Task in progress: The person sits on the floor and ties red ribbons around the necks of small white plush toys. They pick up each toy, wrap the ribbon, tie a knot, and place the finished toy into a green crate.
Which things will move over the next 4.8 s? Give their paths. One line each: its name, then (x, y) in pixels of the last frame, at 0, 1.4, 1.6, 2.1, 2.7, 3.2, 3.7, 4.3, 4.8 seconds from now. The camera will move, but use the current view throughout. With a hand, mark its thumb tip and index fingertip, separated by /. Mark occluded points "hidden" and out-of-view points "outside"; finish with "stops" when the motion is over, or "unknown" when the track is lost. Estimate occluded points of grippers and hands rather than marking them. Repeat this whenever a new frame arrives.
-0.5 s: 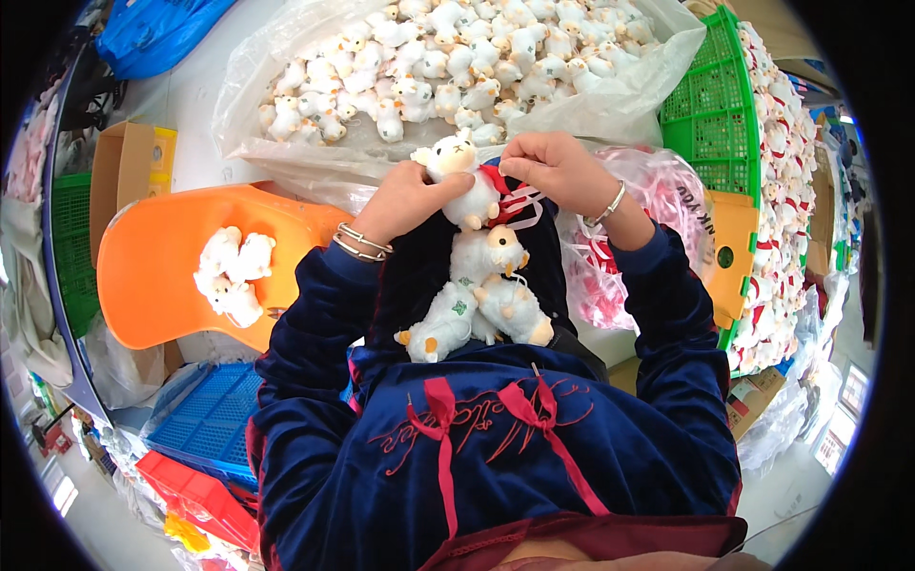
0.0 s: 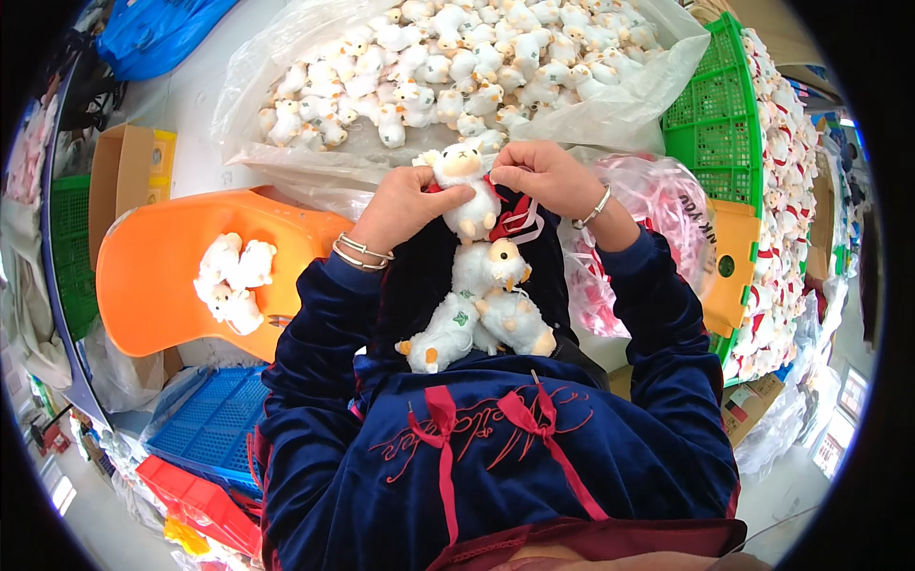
white plush lamb toy: (466, 190) (465, 195) (468, 197) (466, 178) (467, 209) (473, 211) (468, 202) (466, 205) (458, 196)
red cape with pale pink ribbon ties: (500, 200) (494, 222) (496, 228) (476, 192) (453, 198) (457, 204) (473, 190) (464, 194) (458, 203)
left hand: (469, 195)/(453, 194) (467, 201)/(447, 199) (470, 193)/(468, 185) (471, 188)/(470, 181) (462, 198)/(457, 193) (469, 205)/(466, 199) (462, 209)/(454, 203) (458, 207)/(450, 204) (455, 233)/(446, 227)
right hand: (493, 174)/(497, 185) (471, 195)/(478, 206) (475, 193)/(480, 204) (464, 272)/(466, 272) (471, 199)/(451, 177) (478, 193)/(468, 184) (487, 179)/(487, 181) (494, 191)/(476, 178) (499, 214)/(482, 186)

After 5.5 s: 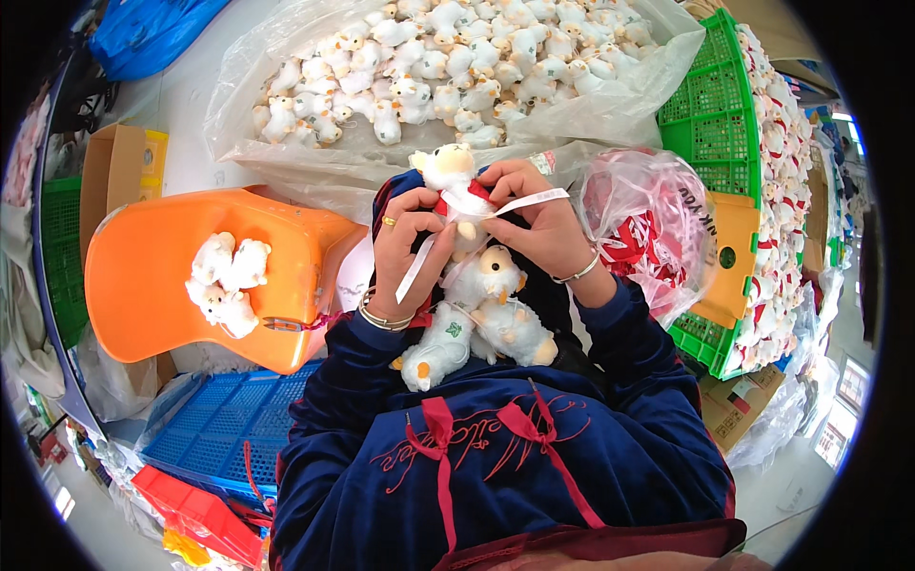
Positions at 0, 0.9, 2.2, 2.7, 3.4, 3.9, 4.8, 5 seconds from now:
white plush lamb toy: (459, 193) (486, 193) (487, 191) (488, 193) (466, 249) (463, 279) (466, 302) (493, 291)
red cape with pale pink ribbon ties: (467, 197) (487, 203) (437, 194) (440, 189) (509, 232) (497, 249) (485, 265) (514, 253)
left hand: (450, 231)/(439, 228) (463, 222)/(456, 201) (418, 198)/(429, 180) (416, 198)/(419, 180) (430, 235)/(443, 212) (440, 263)/(452, 240) (442, 266)/(455, 255) (460, 270)/(473, 247)
right hand: (483, 228)/(491, 200) (505, 219)/(499, 175) (500, 218)/(503, 166) (507, 225)/(507, 162) (510, 270)/(490, 233) (505, 291)/(477, 235) (513, 305)/(493, 277) (527, 304)/(519, 259)

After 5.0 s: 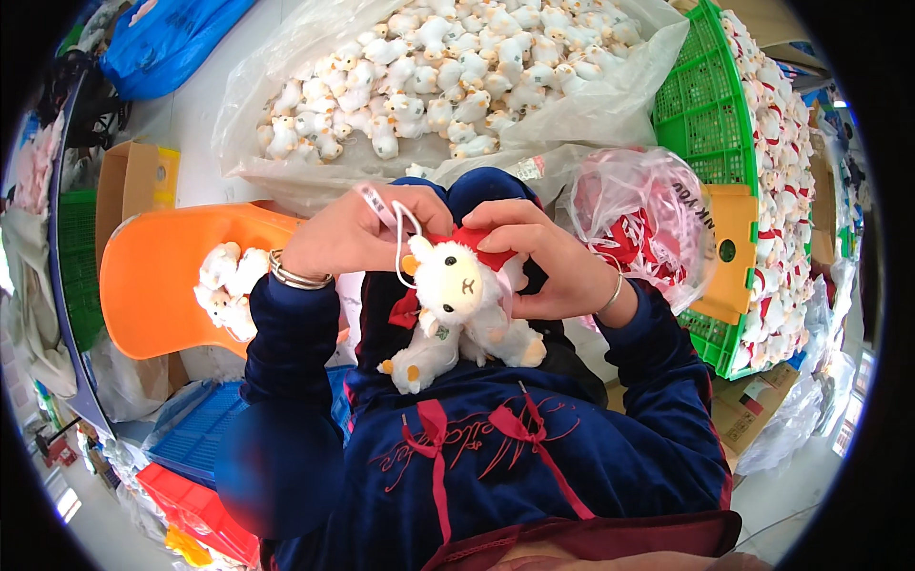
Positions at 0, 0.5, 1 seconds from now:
white plush lamb toy: (459, 283) (488, 247) (513, 203)
red cape with pale pink ribbon ties: (479, 246) (522, 221) (543, 201)
left hand: (426, 263)/(440, 242) (471, 242)/(471, 218) (476, 236)/(477, 218)
right hand: (500, 297)/(477, 248) (510, 293)/(504, 197) (527, 252)/(540, 183)

